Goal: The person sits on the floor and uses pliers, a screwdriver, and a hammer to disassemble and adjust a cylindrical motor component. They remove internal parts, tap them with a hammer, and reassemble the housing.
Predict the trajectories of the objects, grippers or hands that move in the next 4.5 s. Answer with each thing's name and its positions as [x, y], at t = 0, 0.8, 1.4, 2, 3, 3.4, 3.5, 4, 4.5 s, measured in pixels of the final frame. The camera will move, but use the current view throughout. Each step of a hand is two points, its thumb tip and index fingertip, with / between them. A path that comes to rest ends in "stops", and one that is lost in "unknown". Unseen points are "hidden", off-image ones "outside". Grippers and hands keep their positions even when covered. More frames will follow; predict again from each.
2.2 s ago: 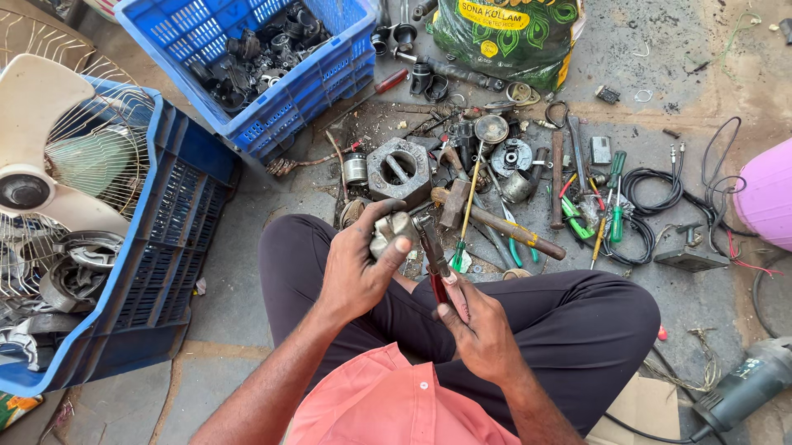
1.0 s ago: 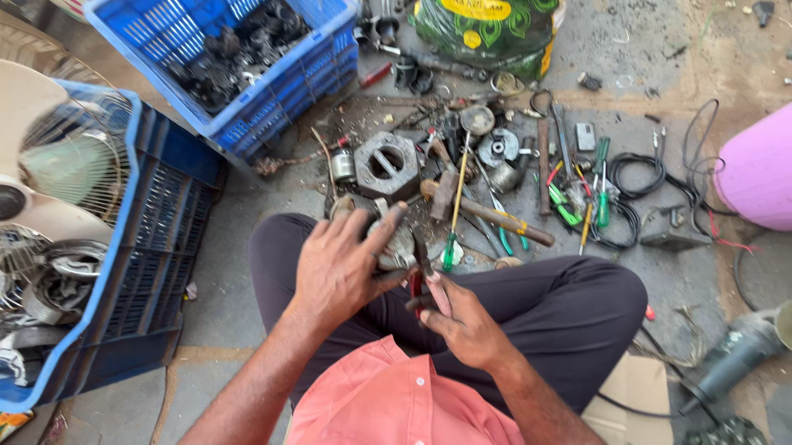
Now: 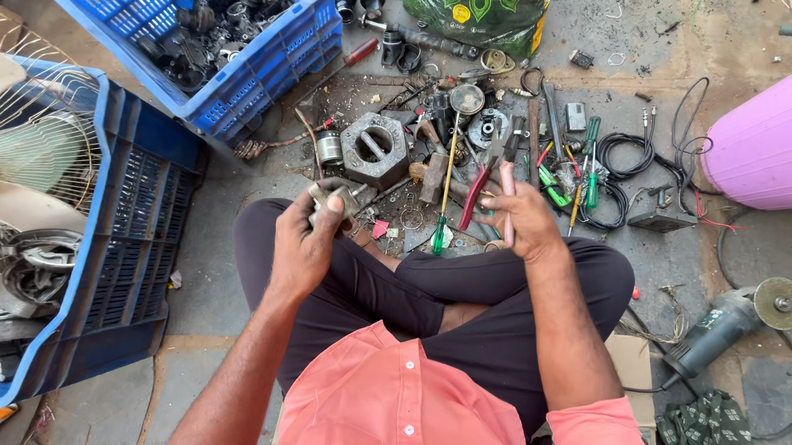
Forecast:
cylindrical metal motor housing: [334, 204] [374, 211] [383, 216] [387, 148] [466, 168] [430, 185] [426, 187] [421, 200] [430, 216]
pliers with red and pink handles: [494, 180] [461, 200] [429, 208] [479, 185] [627, 209] [611, 200] [616, 199] [604, 199] [601, 202]
left hand: [337, 198]/[344, 188] [351, 181]/[404, 202] [365, 192]/[403, 211] [406, 160]/[381, 114] [457, 159]/[472, 138] [385, 169]/[453, 157] [379, 174]/[450, 160] [365, 194]/[442, 182] [372, 204]/[455, 189]
right hand: [490, 200]/[478, 175] [467, 230]/[457, 203] [442, 237]/[443, 195] [467, 209]/[472, 207] [633, 198]/[633, 198] [620, 185]/[620, 186] [621, 185]/[620, 184] [610, 186]/[623, 189] [608, 189]/[619, 189]

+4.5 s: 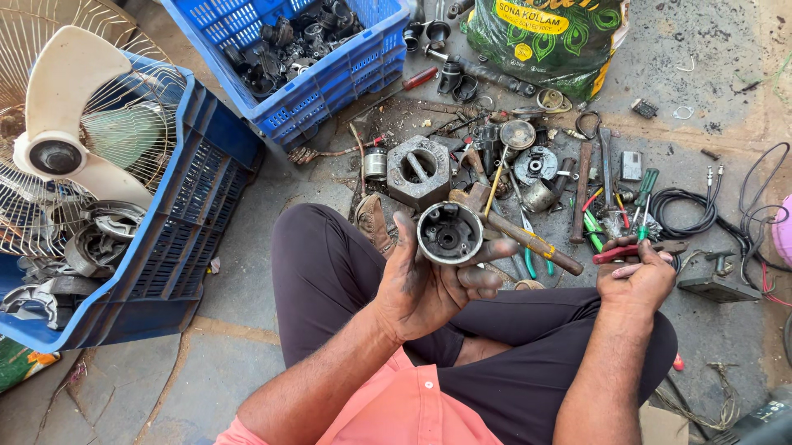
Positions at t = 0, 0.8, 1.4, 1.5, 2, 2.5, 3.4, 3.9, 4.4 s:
cylindrical metal motor housing: [449, 234] [463, 252] [448, 255] [448, 256] [447, 253] [457, 252] [460, 241] [461, 243] [464, 252]
left hand: [396, 213]/[478, 212] [414, 240]/[489, 214] [396, 237]/[480, 214] [395, 237]/[479, 215] [397, 233]/[479, 221] [409, 224]/[490, 222] [406, 221]/[494, 219] [408, 222]/[495, 221] [413, 226]/[498, 216]

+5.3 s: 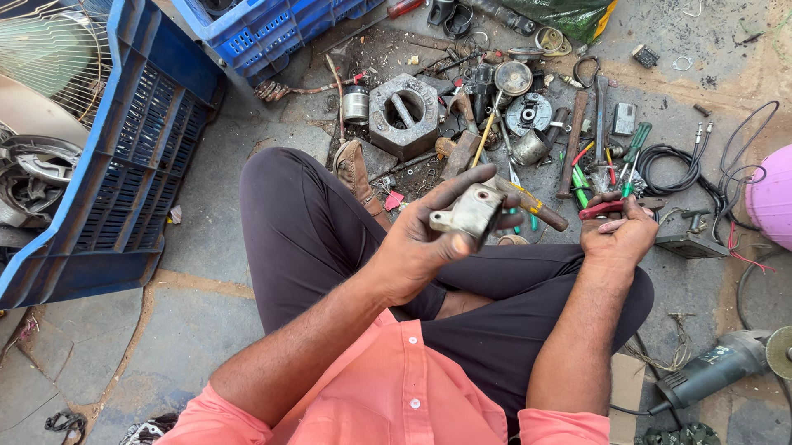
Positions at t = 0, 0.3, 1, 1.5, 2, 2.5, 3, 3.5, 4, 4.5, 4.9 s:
cylindrical metal motor housing: [473, 213] [476, 207] [463, 223] [447, 194] [420, 177] [416, 170] [435, 76] outside outside outside outside
pliers with red and pink handles: [616, 211] [617, 213] [618, 214] [618, 212] [618, 211] [620, 214] [611, 231] [618, 228] [620, 218] [609, 212] [596, 209]
left hand: [462, 244]/[492, 170] [494, 267]/[461, 152] [487, 259]/[462, 167] [450, 221]/[449, 148] [364, 157]/[448, 150] [359, 156]/[448, 157] [380, 63]/[464, 67] outside outside outside outside
right hand: [633, 196]/[637, 198] [634, 196]/[636, 198] [635, 197]/[635, 197] [636, 196]/[636, 198] [636, 196]/[637, 196] [637, 199]/[637, 199] [622, 215]/[632, 217] [623, 205]/[622, 204] [615, 197]/[615, 194] [606, 190]/[605, 186] [594, 186]/[594, 180]

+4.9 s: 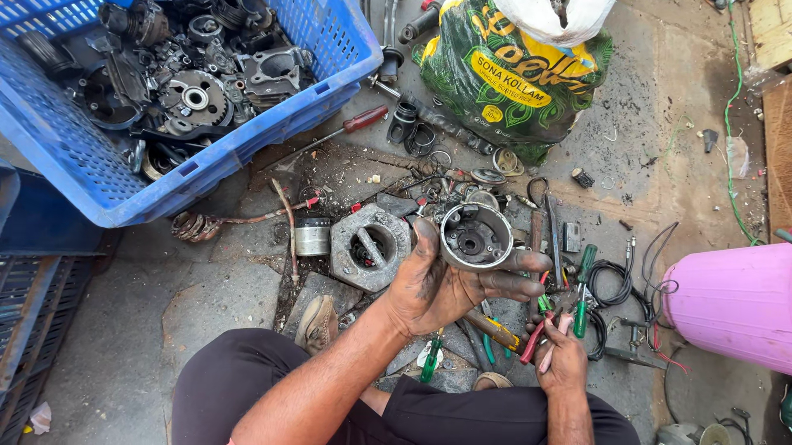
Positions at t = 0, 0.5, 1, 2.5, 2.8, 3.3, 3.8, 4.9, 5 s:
cylindrical metal motor housing: [476, 236] [489, 244] [496, 254] [458, 279] [512, 349] [644, 398] [624, 366] stops
pliers with red and pink handles: [546, 331] [540, 332] [537, 334] [526, 306] [531, 315] stops
left hand: [416, 224]/[510, 241] [436, 245]/[519, 229] [456, 256]/[509, 218] [441, 258]/[465, 267] [509, 346]/[499, 322] [389, 250]/[391, 240] [354, 231]/[353, 222] stops
right hand: [551, 321]/[548, 313] [545, 323]/[542, 315] [542, 324]/[538, 314] [514, 320]/[543, 301] [516, 402]/[562, 349] [676, 397]/[660, 396] [640, 374]/[636, 374] [628, 374]/[623, 371] [630, 375]/[621, 375]

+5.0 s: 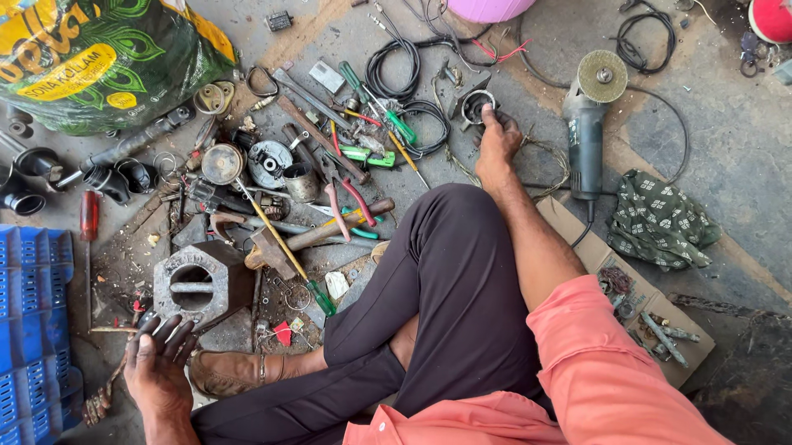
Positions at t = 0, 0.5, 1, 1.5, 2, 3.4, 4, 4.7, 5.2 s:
cylindrical metal motor housing: [478, 108] [481, 104] [485, 103] [490, 105] [489, 106] [480, 98] [460, 92] [257, 349] outside
left hand: [143, 337]/[153, 320] [142, 332]/[153, 317] [141, 332]/[153, 316] [143, 333]/[154, 316] [144, 333]/[154, 318] [146, 335]/[156, 320] [142, 327]/[151, 310] [156, 345]/[160, 325] [151, 364]/[153, 343]
right hand: [489, 106]/[490, 111] [483, 109]/[494, 111] [473, 104]/[493, 100] [470, 110]/[490, 98] [473, 112]/[511, 97] [468, 104]/[489, 88] [492, 75]/[457, 81] [260, 356]/[220, 322] outside

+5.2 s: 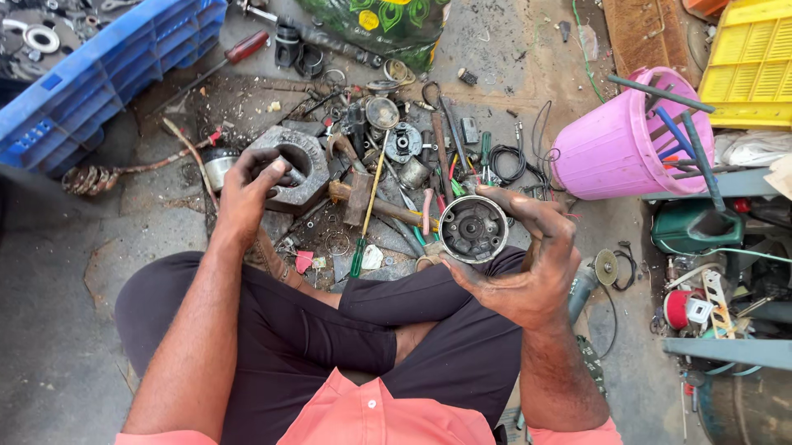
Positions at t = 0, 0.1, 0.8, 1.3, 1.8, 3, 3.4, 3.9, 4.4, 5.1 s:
cylindrical metal motor housing: [473, 230] [468, 231] [480, 222] [498, 211] [535, 203] [286, 171] [282, 169] [301, 173] [297, 178] [295, 189]
screwdriver with dark green handle and yellow-sleeved shaft: [484, 171] [484, 171] [484, 171] [484, 171] [484, 171] [484, 171] [484, 171] [484, 171] [541, 161] [431, 293]
left hand: [280, 165]/[278, 153] [282, 166]/[280, 154] [283, 167]/[280, 154] [273, 165]/[273, 154] [262, 164]/[262, 154] [229, 157]/[280, 152] [242, 150]/[283, 146] [267, 148]/[298, 150] [274, 160]/[293, 155] [258, 175]/[292, 165]
right hand: [446, 257]/[520, 200] [439, 258]/[515, 204] [447, 249]/[533, 212] [458, 237]/[540, 203] [490, 233]/[530, 221] [350, 240]/[369, 239] [453, 172]/[468, 172] [490, 156]/[505, 153] [545, 151]/[565, 146] [450, 327]/[463, 315]

